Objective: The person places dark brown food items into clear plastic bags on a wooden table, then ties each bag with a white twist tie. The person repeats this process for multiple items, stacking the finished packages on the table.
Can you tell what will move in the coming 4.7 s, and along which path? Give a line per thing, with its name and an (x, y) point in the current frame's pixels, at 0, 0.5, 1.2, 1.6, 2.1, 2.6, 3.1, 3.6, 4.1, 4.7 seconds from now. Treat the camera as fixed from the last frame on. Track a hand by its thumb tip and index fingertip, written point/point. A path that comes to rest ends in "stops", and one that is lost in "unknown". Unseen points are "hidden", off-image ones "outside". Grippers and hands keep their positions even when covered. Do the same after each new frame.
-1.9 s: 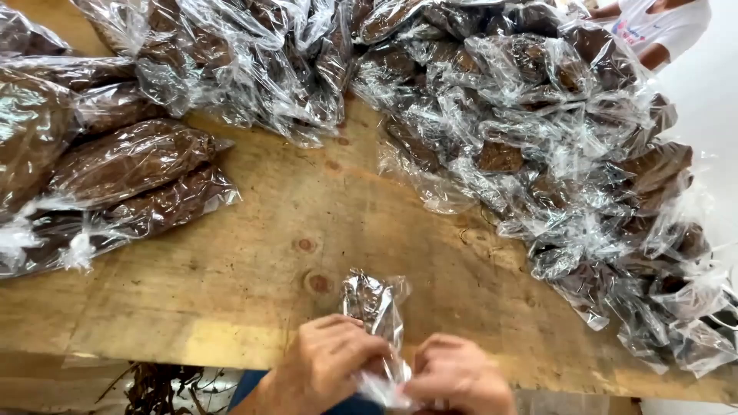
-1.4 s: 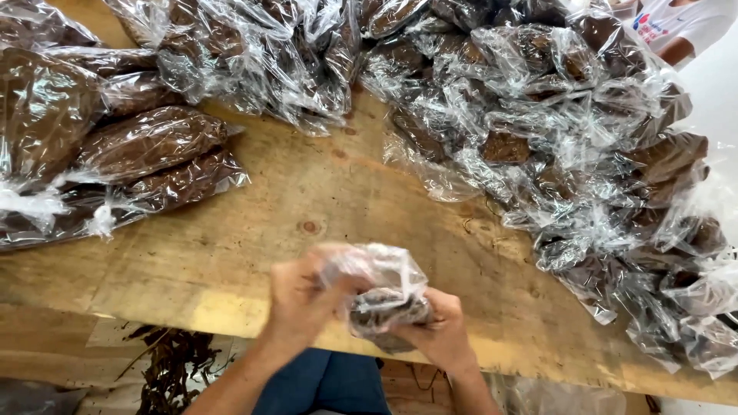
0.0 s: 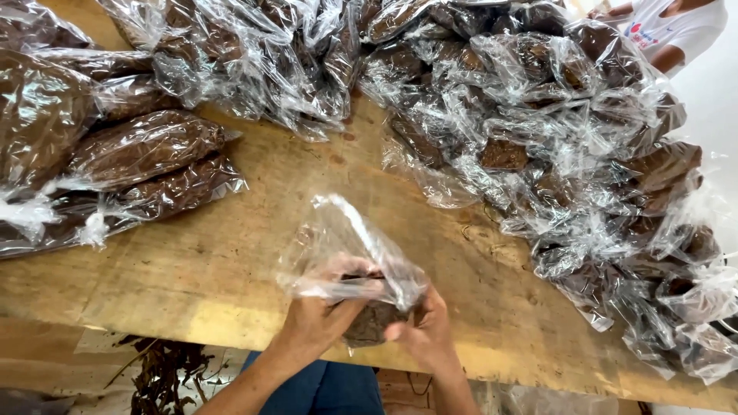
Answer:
clear plastic bag of dark brown food: (369, 314) (410, 301) (398, 346) (374, 326) (375, 303) (376, 296) (388, 300) (393, 309) (395, 305) (388, 309)
left hand: (368, 289)/(371, 271) (411, 292)/(392, 283) (392, 347)/(399, 294) (386, 335)/(355, 299) (399, 344)/(393, 276) (398, 340)/(391, 271) (403, 345)/(399, 274) (412, 355)/(409, 286) (406, 355)/(405, 283) (404, 354)/(406, 285)
right hand: (388, 331)/(390, 275) (470, 261)/(472, 241) unknown

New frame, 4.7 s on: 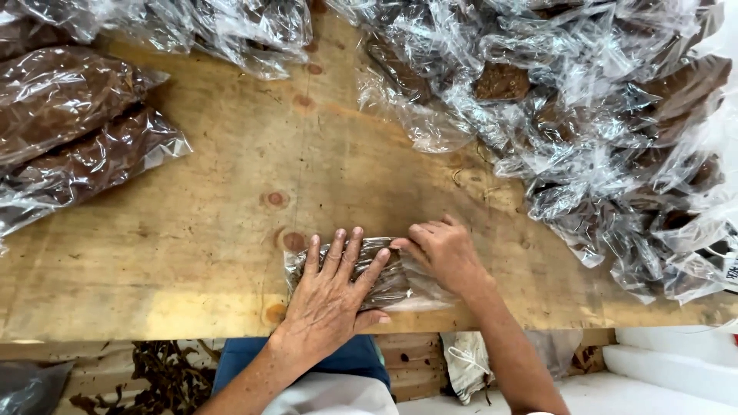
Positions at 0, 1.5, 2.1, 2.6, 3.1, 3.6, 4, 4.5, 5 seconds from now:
clear plastic bag of dark brown food: (369, 273) (377, 269) (416, 282) (387, 264) (390, 259) (393, 254) (401, 246) stops
left hand: (388, 317)/(387, 249) (381, 304)/(389, 253) (388, 366)/(390, 280) (353, 310)/(315, 225) (275, 285)/(282, 269) (294, 281)/(334, 238) (278, 287)/(283, 277) (286, 304)/(279, 306) (322, 283)/(323, 299)
right hand: (397, 243)/(416, 246) (443, 341)/(406, 300) (482, 246)/(446, 212) (312, 303)/(309, 263) (314, 293)/(307, 238) (322, 278)/(320, 229) (334, 319)/(324, 234) (326, 284)/(320, 267) (333, 296)/(341, 284)

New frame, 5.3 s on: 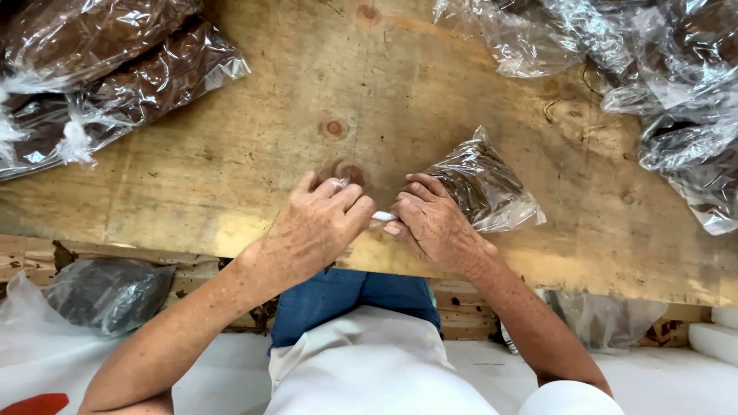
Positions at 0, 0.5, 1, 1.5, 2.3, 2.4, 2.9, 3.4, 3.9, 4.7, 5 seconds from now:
clear plastic bag of dark brown food: (475, 190) (487, 187) (333, 214) (421, 293) (440, 261) (438, 264) (425, 241) (418, 238) (384, 244) hidden hidden
left hand: (364, 215)/(367, 206) (370, 215)/(348, 253) (451, 288)/(425, 293) (476, 237)/(474, 238) (467, 211)/(476, 197) (464, 213)/(470, 200) (439, 198)/(447, 200) (429, 203)/(433, 200) (323, 175)/(299, 143) outside (95, 131)/(105, 224)
right hand: (389, 224)/(399, 220) (403, 218)/(407, 212) (482, 333)/(458, 326) (457, 272)/(466, 269) (475, 185)/(479, 180) (469, 190)/(478, 185) (469, 216)/(461, 213) (452, 222)/(447, 182) (392, 255)/(394, 234) (471, 206)/(470, 183) (499, 132)/(510, 107)

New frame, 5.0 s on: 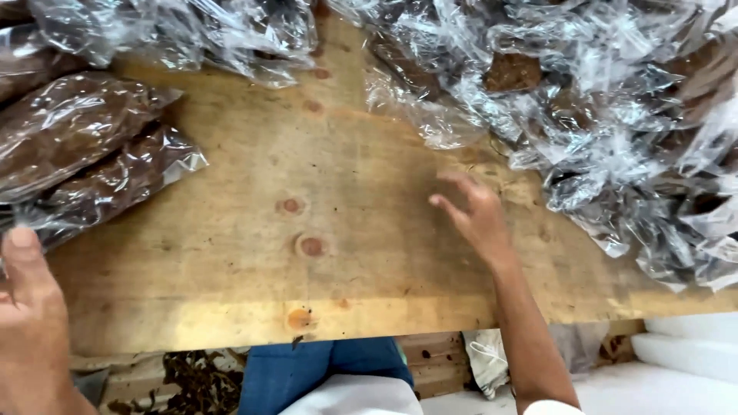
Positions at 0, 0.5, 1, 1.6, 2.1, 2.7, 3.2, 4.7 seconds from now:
clear plastic bag of dark brown food: (409, 76) (415, 113) (411, 272) (438, 285) (427, 302) (444, 306) (450, 297) (404, 299)
left hand: (38, 238)/(44, 337) (155, 268)/(134, 260) (388, 292)/(385, 275) (199, 251)/(188, 192) (365, 284)/(359, 258) (339, 226)/(318, 228) (340, 243)/(329, 243) (497, 255)/(472, 208)
right hand: (433, 196)/(438, 176) (434, 202)/(426, 200) (475, 371)/(437, 268) (438, 268)/(439, 255) (452, 279)/(433, 283) (453, 267)/(439, 231) (455, 266)/(443, 233) (430, 246)/(435, 195)

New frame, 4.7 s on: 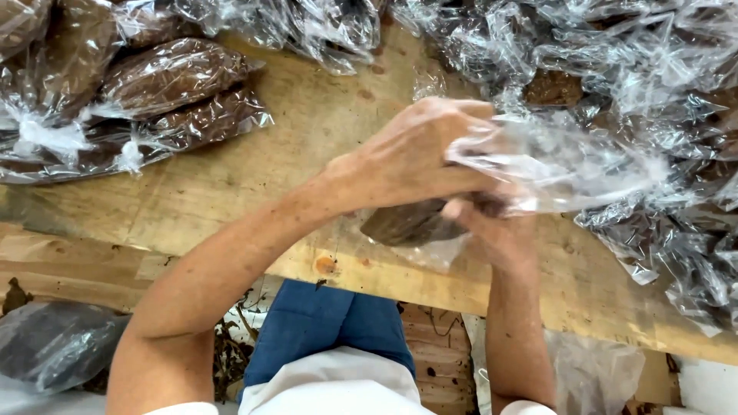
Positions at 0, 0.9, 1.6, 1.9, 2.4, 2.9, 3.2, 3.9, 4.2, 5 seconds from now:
clear plastic bag of dark brown food: (424, 217) (395, 245) (404, 240) (572, 225) (437, 248) (436, 243) (436, 240) (437, 236) (439, 238) (400, 221)
left hand: (509, 195)/(494, 163) (423, 290)/(405, 210) (428, 290)/(415, 212) (438, 310)/(444, 279) (377, 273)/(394, 252) (335, 287)/(324, 304) (353, 273)/(379, 256) (363, 280)/(393, 267) (349, 245)/(350, 256) (425, 285)/(424, 308)
right hand: (453, 207)/(464, 164) (448, 220)/(429, 217) (475, 224)/(458, 221) (623, 238)/(587, 234) (379, 279)/(375, 266) (368, 276)/(374, 281) (381, 271)/(386, 281) (386, 270)/(389, 282) (378, 272)/(381, 278) (456, 254)/(454, 246)

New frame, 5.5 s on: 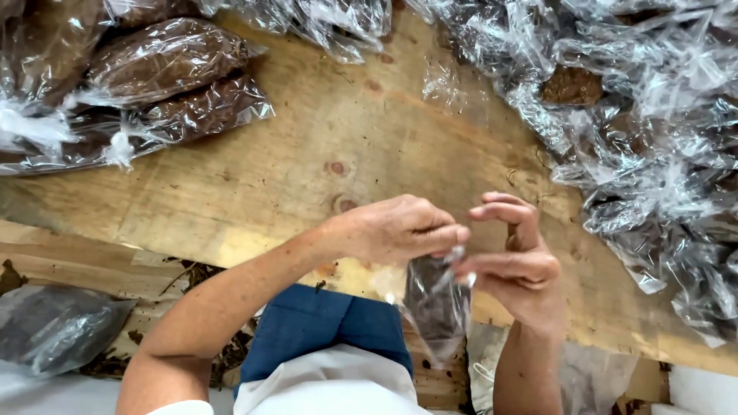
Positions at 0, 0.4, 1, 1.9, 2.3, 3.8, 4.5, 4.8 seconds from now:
clear plastic bag of dark brown food: (437, 297) (449, 223) (430, 231) (384, 252) (397, 285) hidden hidden hidden
clear plastic bag of dark brown food: hidden hidden hidden hidden hidden (505, 142) (401, 241) (522, 126)
left hand: (461, 237)/(437, 257) (471, 222)/(437, 234) (422, 214)/(427, 218) (370, 204)/(363, 204) (391, 273)/(369, 239) unknown
right hand: (462, 281)/(463, 265) (473, 218)/(475, 197) (441, 222)/(447, 217) (389, 266)/(405, 229) (394, 277)/(399, 262) (457, 200)/(465, 185) (475, 288)/(574, 211) (486, 244)/(560, 152)

